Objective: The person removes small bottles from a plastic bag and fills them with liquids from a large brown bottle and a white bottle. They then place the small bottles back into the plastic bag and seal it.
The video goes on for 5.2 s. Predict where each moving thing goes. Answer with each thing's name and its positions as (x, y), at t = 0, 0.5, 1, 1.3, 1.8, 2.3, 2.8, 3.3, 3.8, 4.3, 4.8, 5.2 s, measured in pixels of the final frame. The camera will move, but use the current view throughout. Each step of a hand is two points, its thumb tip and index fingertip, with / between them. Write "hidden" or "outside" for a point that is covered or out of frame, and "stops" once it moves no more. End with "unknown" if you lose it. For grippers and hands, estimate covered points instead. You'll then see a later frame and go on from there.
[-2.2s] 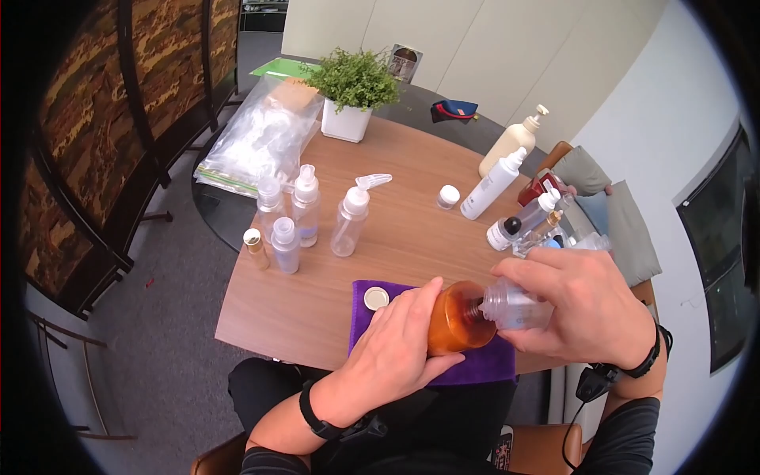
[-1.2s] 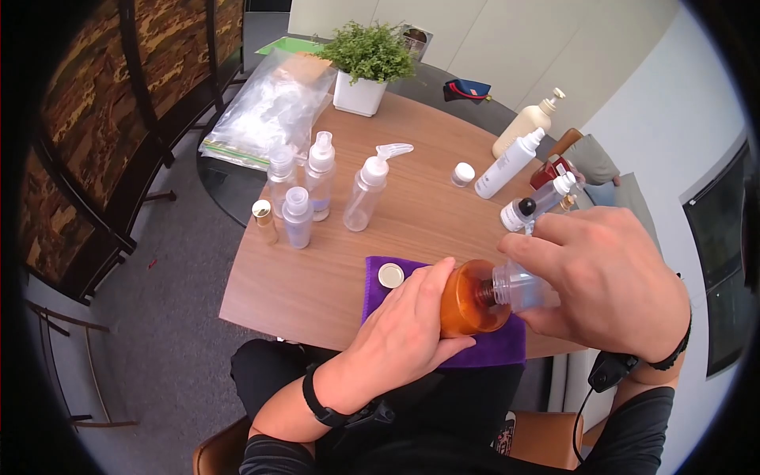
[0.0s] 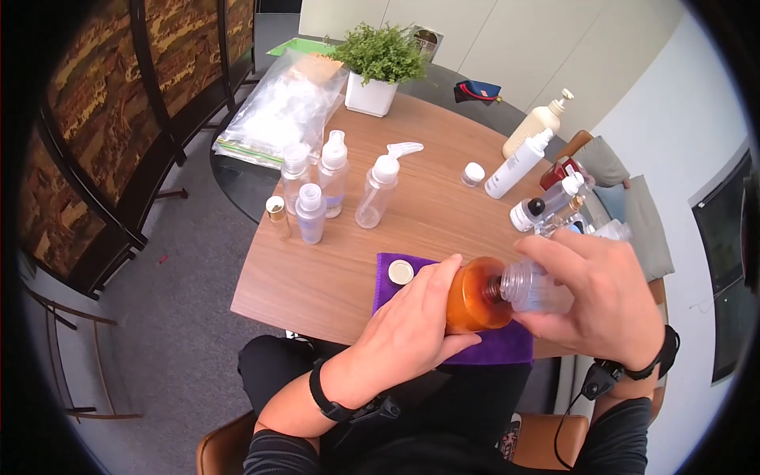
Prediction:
wide clear bottle with blue label: (538, 289) (520, 327) (504, 335) (505, 345) (510, 350) (509, 372) (268, 254) (346, 255) (372, 232) stops
round metallic screw cap: (400, 272) (400, 272) (449, 328) (483, 366) (509, 353) (509, 374) (250, 236) (346, 241) (370, 216) stops
slim translucent pinkish bottle: hidden (549, 254) (549, 254) (549, 254) (549, 254) (549, 254) (549, 254) (549, 254) (549, 254) (549, 254) (546, 280) (525, 310)
small translucent cap: hidden (563, 245) (563, 245) (563, 245) (563, 245) (563, 245) (563, 245) (563, 245) (563, 245) (563, 245) (566, 272) (543, 304)
left hand: (469, 336)/(458, 254) (432, 339)/(416, 235) (383, 293)/(402, 266) (473, 383)/(486, 355) (494, 368)/(517, 346) (500, 384)/(519, 364) (272, 256)/(232, 215) (359, 269)/(321, 219) (365, 273)/(345, 271) (358, 283)/(347, 284) (340, 284)/(334, 287) (500, 367)/(529, 341)
right hand: (532, 314)/(528, 253) (506, 347)/(512, 296) (472, 364)/(490, 315) (472, 376)/(489, 325) (474, 373)/(498, 328) (464, 386)/(494, 333) (468, 373)/(479, 341) (466, 370)/(476, 348) (466, 372)/(476, 351) (555, 276)/(575, 255) (539, 283)/(544, 270) (480, 362)/(485, 338)

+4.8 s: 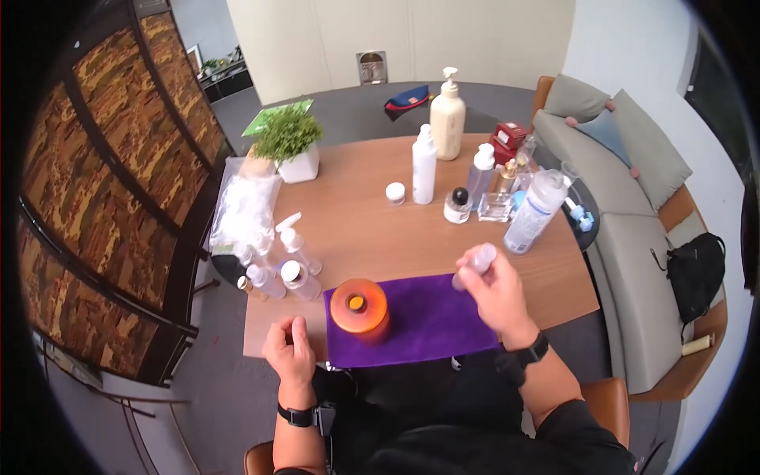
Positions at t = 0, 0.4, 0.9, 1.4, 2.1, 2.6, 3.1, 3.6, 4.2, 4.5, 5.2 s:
large amber-brown bottle: (361, 311) (361, 311) (361, 311) (361, 311) (361, 311) (361, 311) (361, 311) (361, 311) (361, 311) (363, 310) (382, 309)
slim translucent pinkish bottle: (473, 267) (452, 302) (424, 347) (426, 349) (427, 350) (426, 351) (431, 351) (434, 345) (438, 336) (440, 328) (429, 304)
small translucent cap: (484, 254) (458, 295) (419, 347) (423, 349) (418, 352) (420, 354) (431, 353) (326, 341) (337, 311) stops
left hand: (299, 321)/(297, 323) (426, 361)/(432, 335) (440, 350)/(421, 335) (444, 351)/(420, 339) (436, 356)/(427, 317) (445, 355)/(423, 336) (433, 356)/(441, 334) (339, 344)/(323, 326) (335, 326)/(322, 301) (381, 348)/(336, 274) (396, 339)/(347, 285)
right hand: (460, 273)/(464, 259) (416, 359)/(411, 338) (421, 359)/(414, 333) (423, 362)/(417, 336) (423, 366)/(416, 340) (421, 363)/(416, 340) (423, 365)/(418, 341) (418, 362)/(418, 337) (421, 351)/(419, 328) (426, 342)/(442, 314) (418, 324)/(423, 283)

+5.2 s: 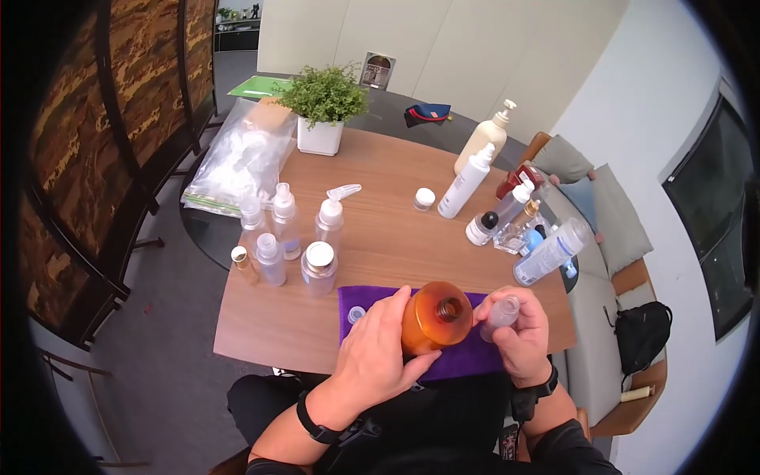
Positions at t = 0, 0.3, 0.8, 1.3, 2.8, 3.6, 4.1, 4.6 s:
right hand: (492, 337)/(494, 296) (475, 333)/(479, 290) (480, 335)/(481, 289) (488, 331)/(484, 288) (491, 330)/(485, 287) (494, 327)/(486, 287) (497, 327)/(487, 289) (503, 324)/(486, 287)

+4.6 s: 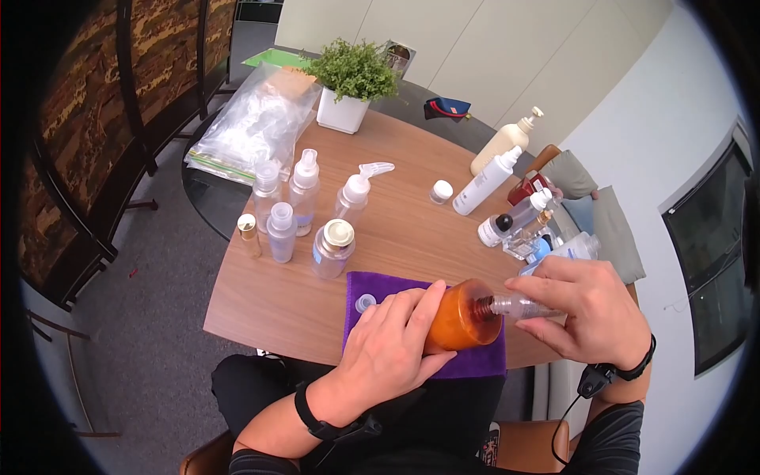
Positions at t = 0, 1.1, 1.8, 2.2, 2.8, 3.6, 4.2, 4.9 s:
slim translucent pinkish bottle: (525, 308) (510, 304) (510, 305) (517, 312) (483, 345) (473, 368) (474, 370) (275, 279)
small translucent cap: (366, 303) (366, 303) (366, 303) (366, 303) (366, 303) (481, 372) (484, 373) (253, 266)
right hand: (525, 327)/(515, 287) (522, 323)/(508, 288) (521, 329)/(507, 290) (513, 337)/(514, 296) (478, 359)/(476, 329) (460, 391)/(468, 358) (441, 391)/(463, 355) (453, 398)/(461, 367)

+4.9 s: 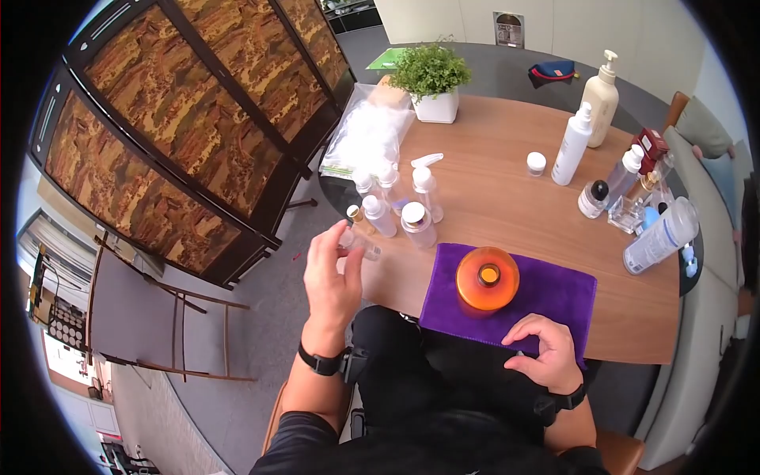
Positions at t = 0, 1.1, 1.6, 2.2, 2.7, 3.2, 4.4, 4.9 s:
large amber-brown bottle: (486, 283) (486, 283) (486, 283) (486, 283) (486, 283) (486, 283) (572, 313) (598, 304)
slim translucent pinkish bottle: (362, 247) (379, 240) stops
small translucent cap: (346, 239) (367, 227) stops
large clear Dove bottle with white label: (660, 237) (660, 237) (660, 237) (660, 237) (580, 358) (401, 331) (488, 298) (513, 290)
left hand: (356, 251)/(342, 222) (406, 296)/(385, 269) (443, 298)/(444, 290) (442, 301)/(444, 294) (470, 379)/(458, 335) (426, 374)/(409, 315) (445, 320)/(486, 266) (475, 316)/(512, 262)
right hand: (497, 367)/(516, 339) (501, 354)/(511, 342) (506, 340)/(513, 329) (648, 235)/(687, 228) (552, 403)/(582, 322) (480, 365)/(545, 269) (551, 330)/(584, 281) (585, 325)/(607, 269)

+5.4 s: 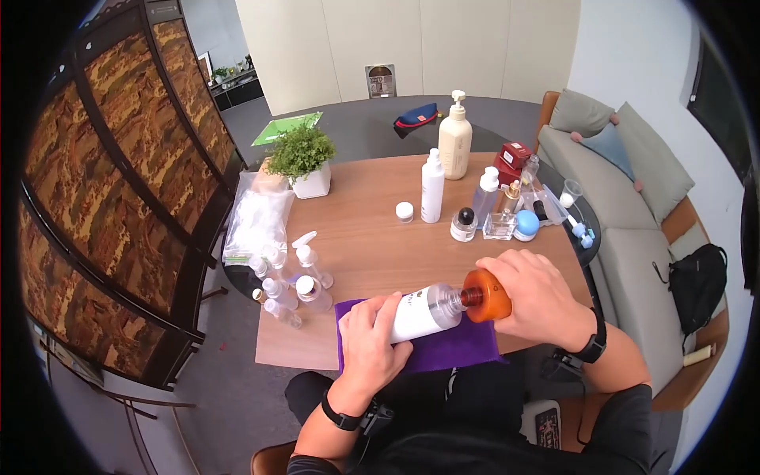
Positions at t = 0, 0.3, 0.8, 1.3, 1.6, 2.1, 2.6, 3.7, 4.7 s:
large amber-brown bottle: (492, 294) (488, 292) (475, 297) (455, 297) (451, 297) (447, 298) (445, 299) (438, 297) (434, 294)
large clear Dove bottle with white label: (411, 316) (410, 314) (401, 317) (388, 317) (387, 317) (385, 319) stops
left hand: (397, 340)/(397, 294) (397, 337)/(392, 294) (391, 339)/(381, 296) (388, 338)/(365, 298) (388, 338)/(362, 298) (385, 340)/(359, 301) (386, 339)/(359, 301) (384, 340)/(357, 300) (383, 338)/(352, 299)
right hand: (497, 315)/(482, 265) (496, 310)/(473, 261) (487, 318)/(457, 262) (477, 320)/(433, 258) (477, 319)/(426, 257) (476, 323)/(419, 259) (475, 322)/(417, 260) (470, 322)/(408, 260) (470, 317)/(405, 257)

